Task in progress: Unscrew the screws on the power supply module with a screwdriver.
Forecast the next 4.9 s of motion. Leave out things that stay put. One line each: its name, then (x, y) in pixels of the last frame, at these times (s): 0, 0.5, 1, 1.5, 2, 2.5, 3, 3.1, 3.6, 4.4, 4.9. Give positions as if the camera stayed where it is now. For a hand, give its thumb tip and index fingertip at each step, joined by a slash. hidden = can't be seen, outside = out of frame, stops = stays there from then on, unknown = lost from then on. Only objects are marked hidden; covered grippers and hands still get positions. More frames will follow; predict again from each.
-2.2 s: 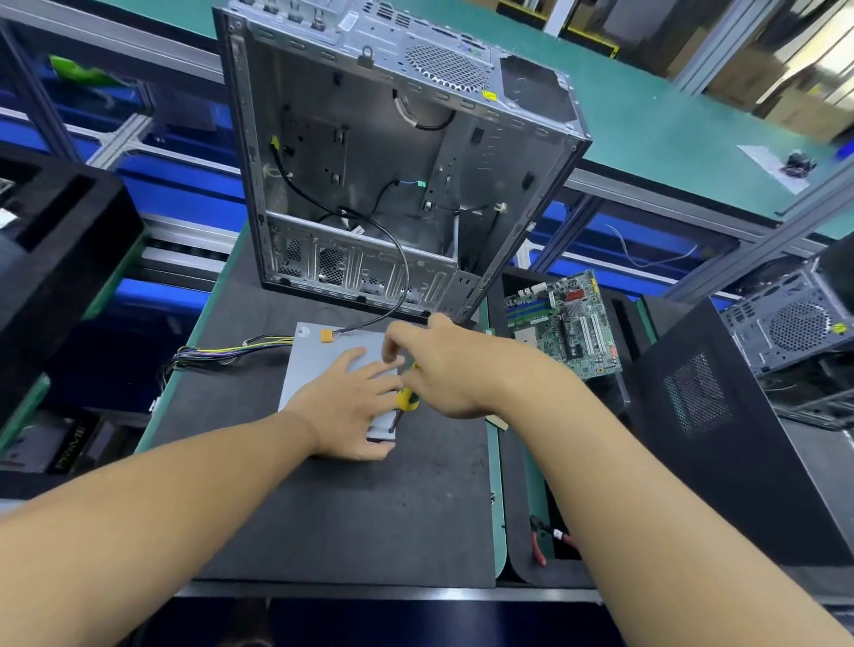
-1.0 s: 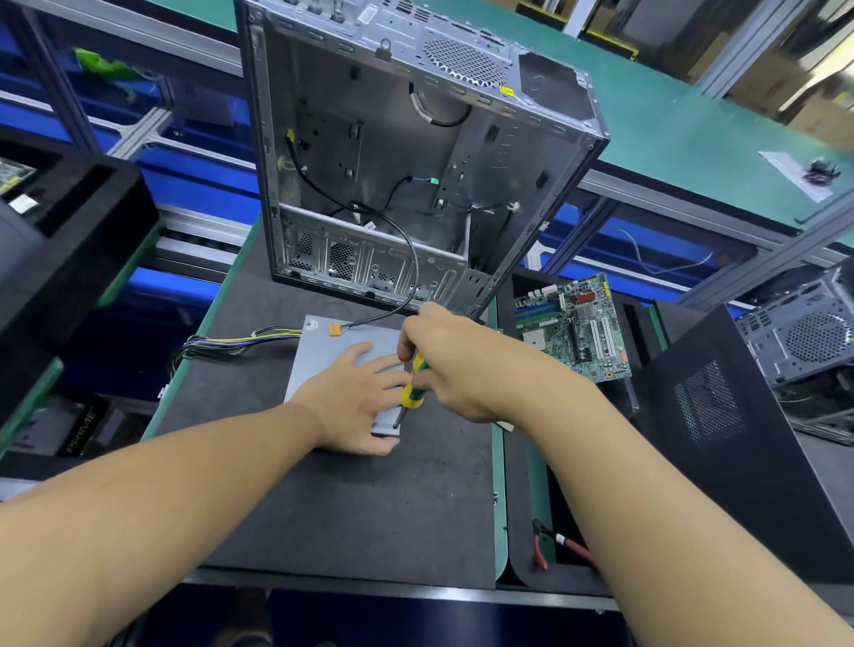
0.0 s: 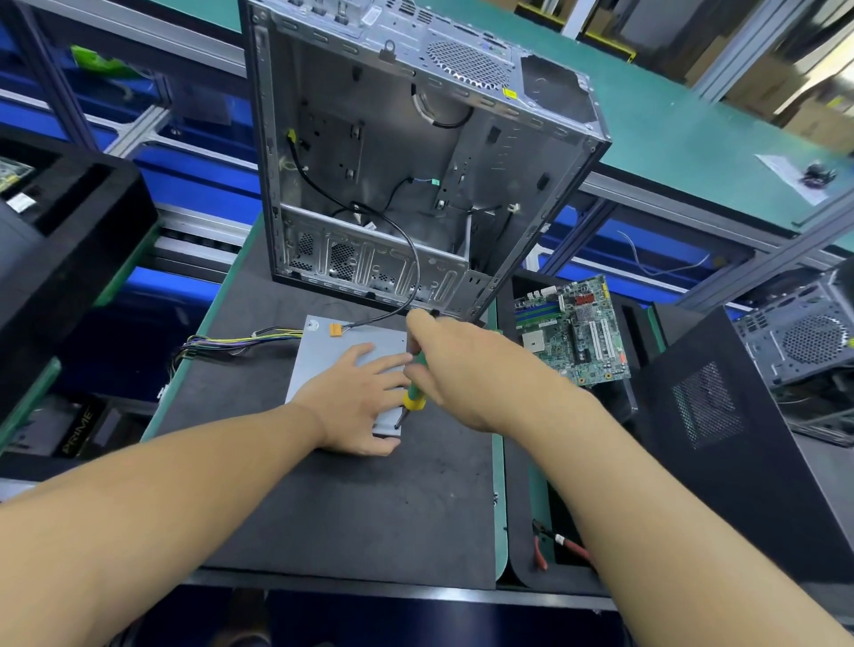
right hand: (406, 358)/(423, 348) (412, 337)/(446, 343) (423, 341)/(445, 333) (404, 344)/(439, 347) (394, 346)/(439, 345) (422, 377)/(418, 358) (422, 375)/(420, 349) (407, 359)/(430, 343) (433, 374)/(428, 352) (414, 345)/(443, 345) (423, 350)/(448, 347)

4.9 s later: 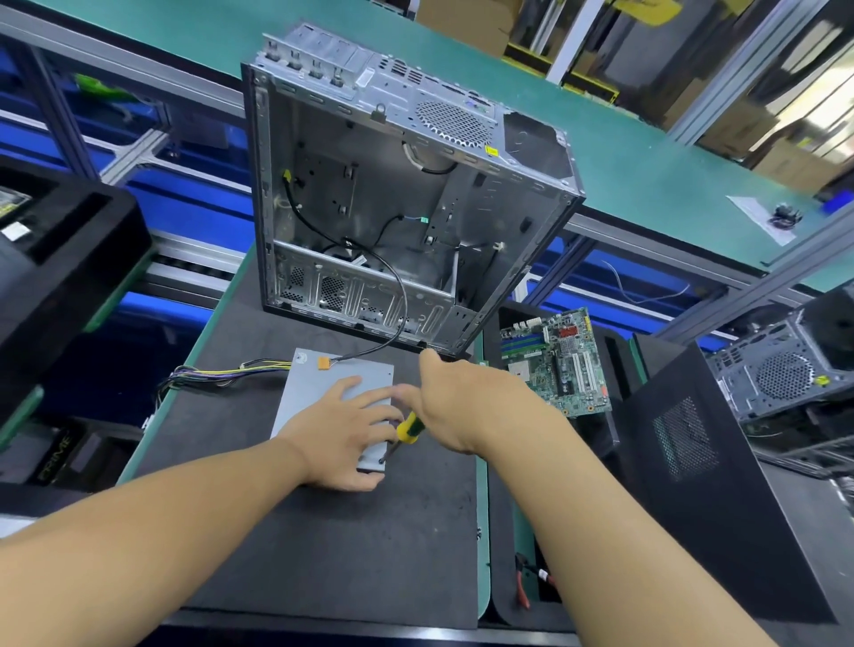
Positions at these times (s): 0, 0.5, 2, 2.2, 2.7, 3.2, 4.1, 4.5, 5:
green and yellow screwdriver: (410, 428) (405, 429) (404, 437) (401, 433) (402, 435) (395, 436) (390, 432) (395, 436) (401, 441)
right hand: (407, 390)/(432, 388) (410, 404)/(416, 400) (389, 387)/(421, 384) (400, 384)/(419, 378) (405, 396)/(411, 383) (401, 394)/(398, 378) (397, 388)/(399, 368) (373, 393)/(385, 376) (394, 384)/(413, 374)

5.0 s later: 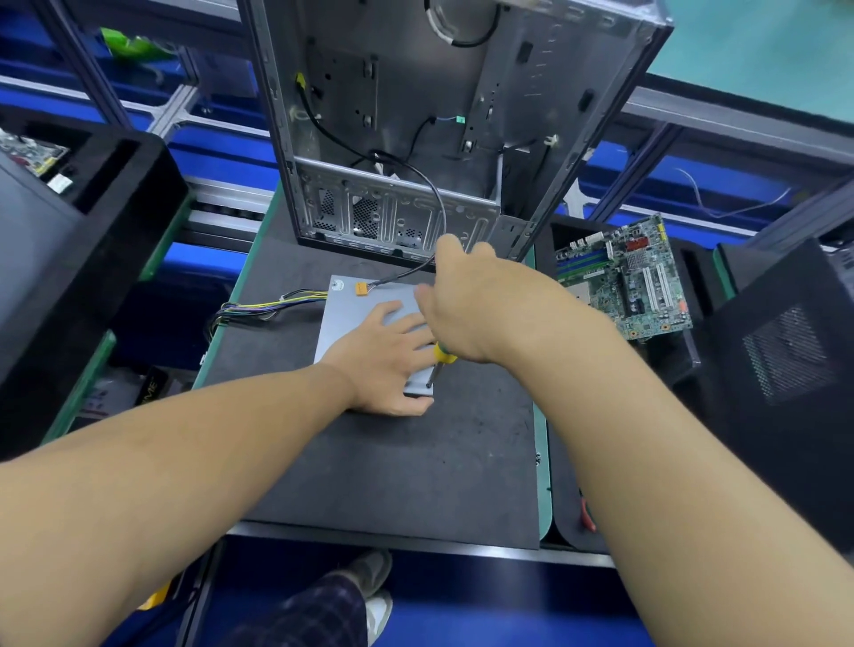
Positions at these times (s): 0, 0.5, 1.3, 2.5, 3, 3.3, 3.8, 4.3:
gray power supply module: (374, 335) (374, 335) (374, 335) (374, 335) (374, 335) (374, 335) (375, 334) (373, 317)
green and yellow screwdriver: (444, 355) (446, 352) (458, 335) (486, 349) (482, 346) (479, 344) (476, 340) (486, 343)
left hand: (424, 407)/(433, 368) (427, 406)/(434, 369) (431, 373)/(415, 370) (487, 437)/(477, 441) unknown
right hand: (432, 292)/(453, 279) (444, 291)/(457, 283) (471, 294)/(468, 283) (500, 358)/(507, 347) unknown

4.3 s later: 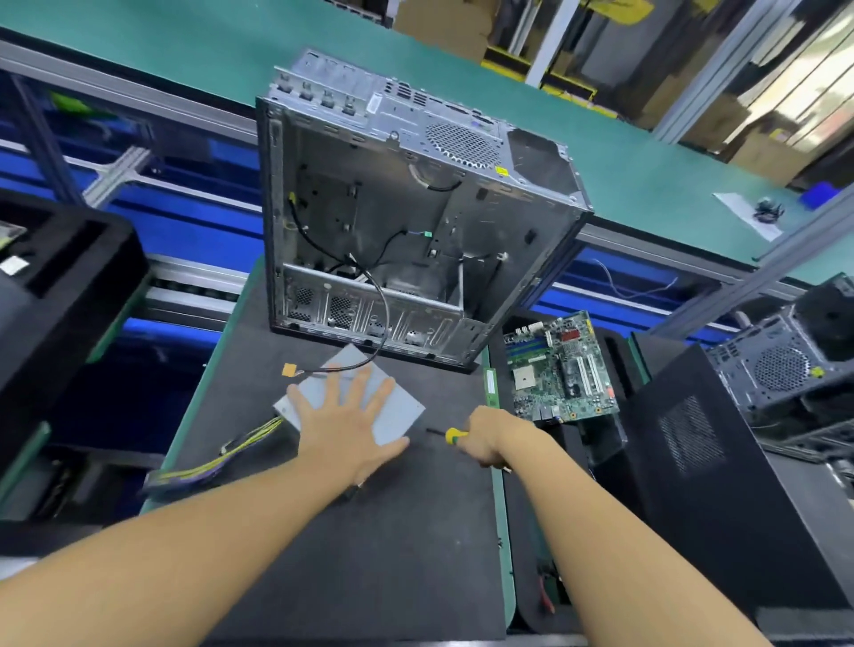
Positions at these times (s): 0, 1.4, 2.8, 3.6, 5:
gray power supply module: (350, 411) (326, 425) stops
green and yellow screwdriver: (455, 436) (415, 416) (408, 418) (411, 426) (415, 425)
left hand: (407, 436)/(390, 376) (391, 454)/(391, 446) (389, 463)/(399, 440) (392, 464)/(395, 443) (389, 459)/(388, 444)
right hand: (458, 434)/(483, 453) (422, 404)/(428, 386) (412, 415)/(422, 395) (410, 388)/(426, 398) (422, 396)/(434, 384)

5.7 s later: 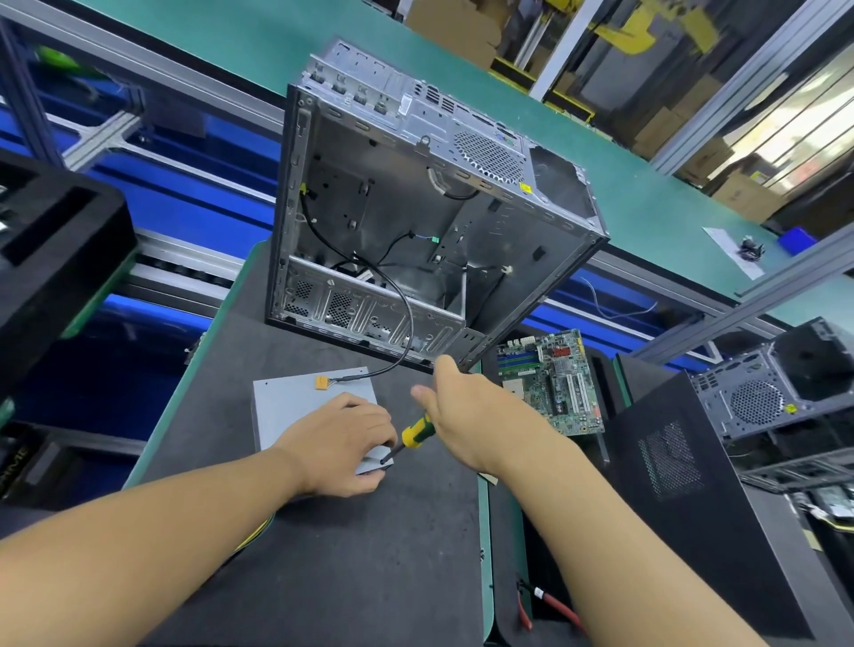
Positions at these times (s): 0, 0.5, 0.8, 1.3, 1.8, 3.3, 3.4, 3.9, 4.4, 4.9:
right hand: (415, 387)/(443, 397) (418, 403)/(435, 404) (397, 417)/(426, 402) (407, 411)/(429, 401) (406, 413)/(424, 397) (412, 381)/(443, 391) (411, 400)/(427, 395) (415, 400)/(425, 382) (423, 401)/(426, 391) (418, 424)/(415, 399)

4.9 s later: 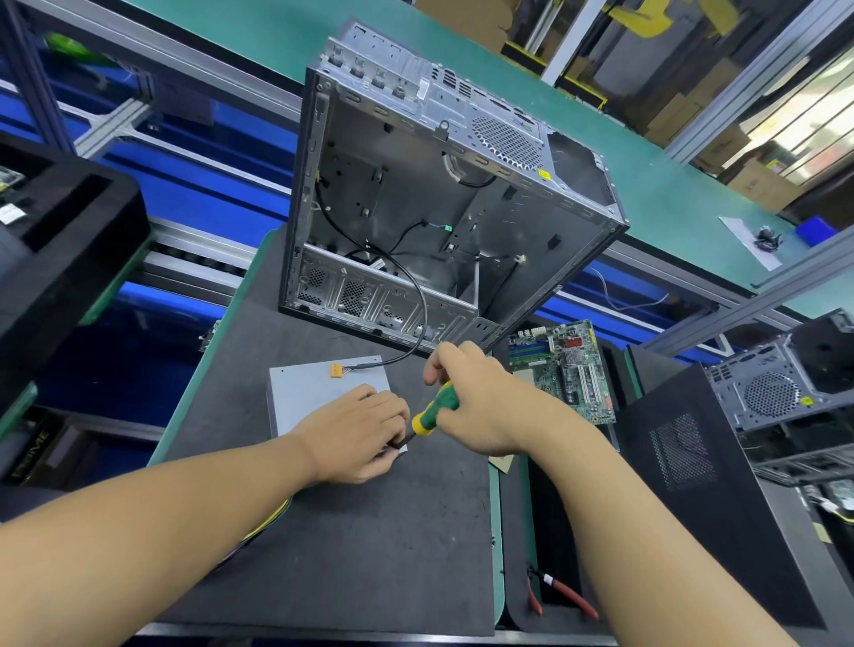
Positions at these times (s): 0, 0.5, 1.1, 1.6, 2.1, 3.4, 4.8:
right hand: (435, 411)/(431, 386) (418, 405)/(432, 381) (428, 372)/(448, 381) (422, 384)/(447, 375) (433, 383)/(443, 381) (427, 371)/(462, 377) (438, 401)/(427, 385)

